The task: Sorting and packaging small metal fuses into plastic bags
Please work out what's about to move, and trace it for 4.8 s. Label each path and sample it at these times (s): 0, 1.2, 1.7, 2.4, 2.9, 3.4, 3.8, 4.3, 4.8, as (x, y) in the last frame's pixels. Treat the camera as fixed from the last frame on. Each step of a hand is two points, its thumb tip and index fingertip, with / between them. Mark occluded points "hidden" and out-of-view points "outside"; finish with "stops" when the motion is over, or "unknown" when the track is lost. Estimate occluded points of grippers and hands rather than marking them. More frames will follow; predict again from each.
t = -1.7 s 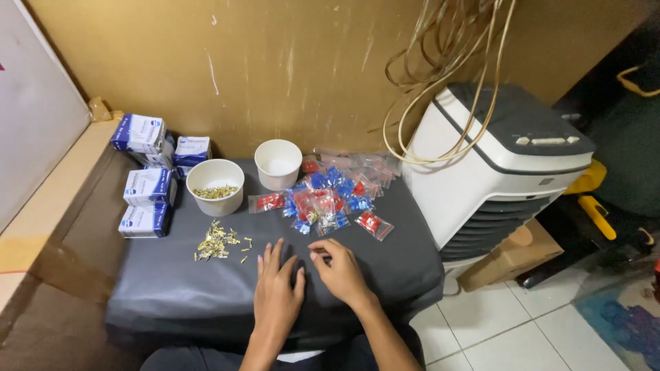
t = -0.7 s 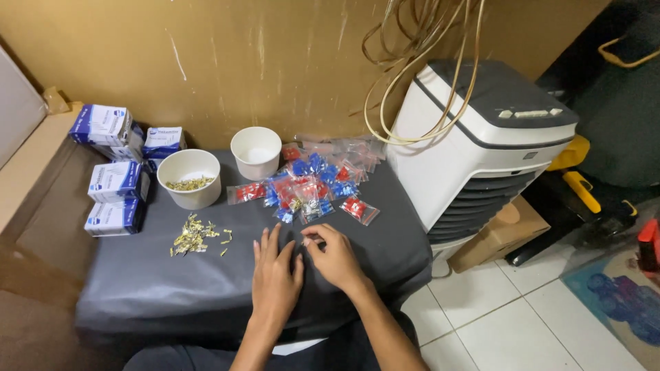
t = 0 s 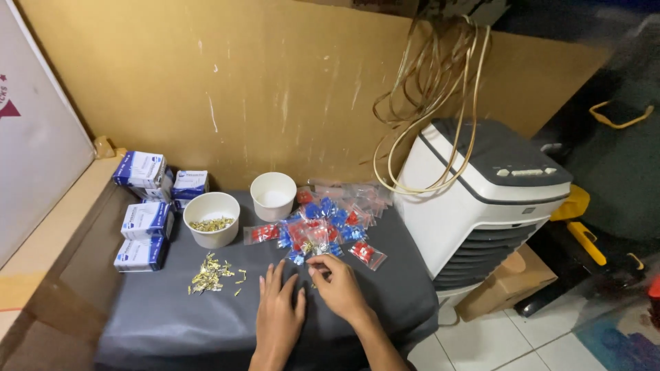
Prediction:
left hand: (301, 295)/(295, 279) (257, 288)/(249, 274) (224, 283)/(221, 273) (240, 304)/(231, 289) (208, 287)/(203, 279) (205, 283)/(202, 274) (205, 277)/(207, 269) (213, 276)/(214, 265) (215, 274)/(210, 270)
right hand: (312, 273)/(308, 264) (288, 272)/(282, 259) (254, 276)/(246, 263) (245, 281)/(241, 274) (237, 271)/(230, 266) (222, 274)/(220, 272) (225, 265)/(222, 265) (234, 265)/(228, 265) (230, 268)/(224, 268)

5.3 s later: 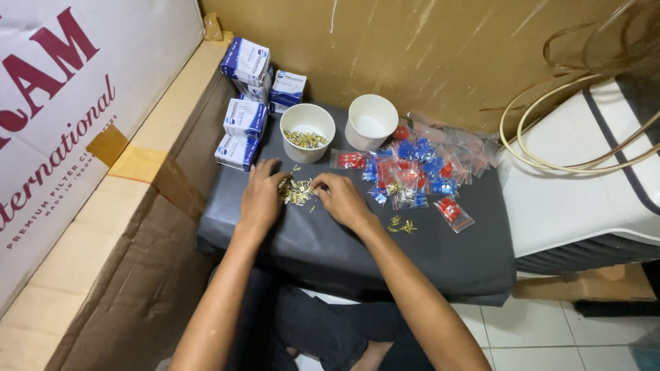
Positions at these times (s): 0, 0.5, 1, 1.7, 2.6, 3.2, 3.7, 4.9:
left hand: (282, 187)/(289, 179) (290, 187)/(293, 179) (295, 186)/(299, 183) (297, 186)/(300, 183) (297, 186)/(295, 181) (359, 214)/(356, 215) (391, 225)/(391, 223) (281, 204)/(277, 196)
right hand: (320, 194)/(313, 189) (315, 195)/(308, 188) (306, 193)/(304, 188) (317, 185)/(315, 180) (319, 193)/(312, 187) (389, 216)/(387, 209) (408, 219)/(404, 213) (300, 205)/(294, 194)

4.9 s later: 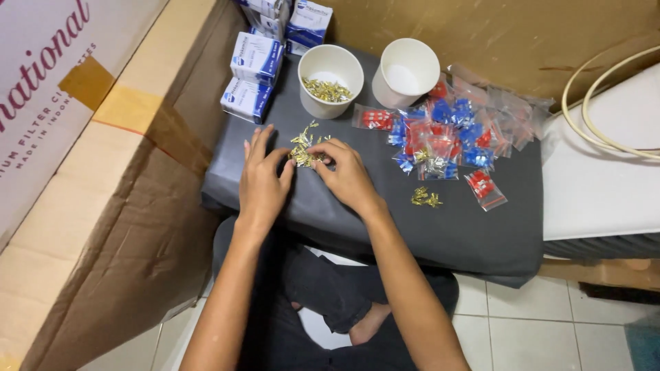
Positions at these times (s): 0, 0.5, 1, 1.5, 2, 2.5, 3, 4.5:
pile of mixed gold and silver metal fuses: (304, 151) (302, 152) (299, 149) (299, 152) (294, 156) (299, 156) (296, 159) (322, 151)
left hand: (293, 163)/(289, 154) (288, 157)/(285, 148) (286, 156)/(284, 148) (289, 155)/(282, 155) (285, 148)/(279, 152) (284, 148)/(280, 153) (287, 152)/(282, 156) (428, 194)/(423, 192)
right hand: (314, 166)/(308, 154) (305, 160)/(298, 150) (307, 149)/(300, 144) (308, 149)/(300, 140) (296, 146)/(292, 144) (306, 146)/(307, 145) (299, 147)/(298, 146) (439, 196)/(433, 191)

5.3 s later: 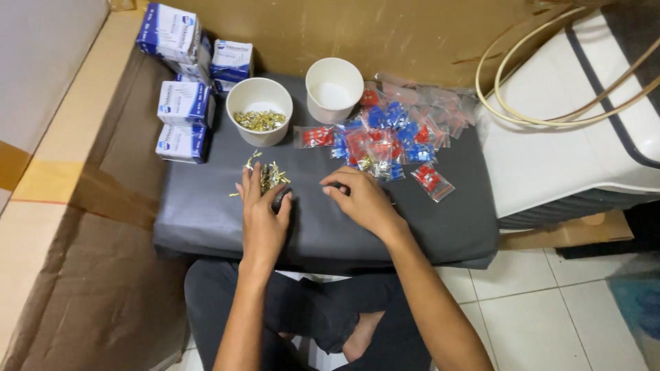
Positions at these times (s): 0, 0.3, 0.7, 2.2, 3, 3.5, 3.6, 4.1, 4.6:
pile of mixed gold and silver metal fuses: (270, 177) (270, 177) (264, 175) (256, 179) (256, 179) (256, 179) (256, 179) (256, 188) (253, 191)
left hand: (291, 196)/(284, 188) (273, 194)/(266, 185) (272, 191)/(266, 189) (302, 182)/(292, 184) (380, 200)/(375, 197) (314, 192)/(310, 186) (292, 189)/(288, 184) (244, 179)/(240, 170) (242, 178)/(242, 171)
right hand: (330, 191)/(323, 186) (302, 191)/(295, 183) (288, 184)/(287, 183) (325, 183)/(319, 177) (389, 209)/(384, 199) (331, 199)/(326, 186) (311, 196)/(305, 183) (268, 180)/(256, 171) (254, 174)/(246, 171)

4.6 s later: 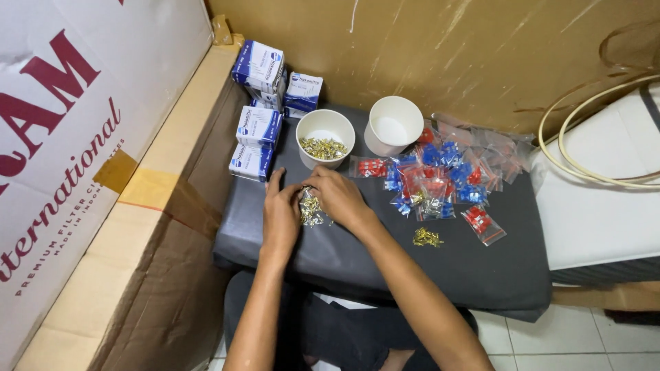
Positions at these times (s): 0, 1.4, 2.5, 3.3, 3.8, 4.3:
left hand: (302, 195)/(303, 188) (414, 237)/(409, 236) (389, 229)/(385, 224) (310, 219)/(306, 209) (306, 221)/(302, 212) (305, 216)/(303, 208)
right hand: (313, 192)/(306, 188) (438, 238)/(437, 231) (414, 236)/(408, 228) (330, 219)/(326, 207) (330, 213)/(324, 209) (325, 212)/(319, 205)

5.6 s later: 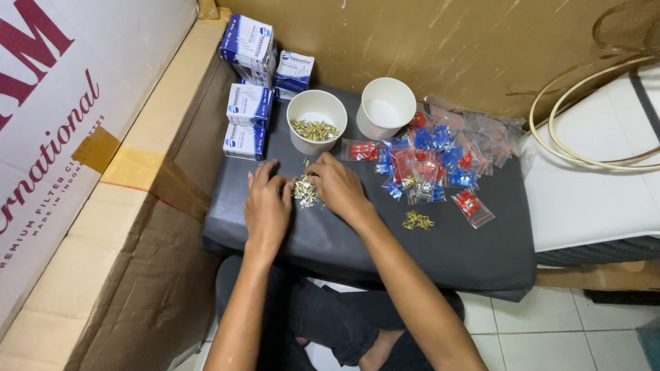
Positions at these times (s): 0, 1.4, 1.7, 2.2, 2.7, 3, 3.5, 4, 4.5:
small bunch of gold metal fuses: (418, 221) (414, 219) (412, 219) (405, 216) (401, 217) (417, 224) stops
left hand: (292, 187)/(288, 185) (413, 221)/(411, 216) (417, 223)/(417, 218) (412, 232)/(416, 225) (389, 216)/(388, 203) (348, 204)/(343, 191) (294, 204)/(287, 189) (289, 202)/(285, 190) (289, 189)/(292, 182)
right hand: (314, 180)/(310, 177) (437, 222)/(437, 214) (432, 222)/(432, 214) (424, 216)/(423, 209) (418, 213)/(415, 204) (377, 202)/(373, 192) (318, 187)/(311, 185) stops

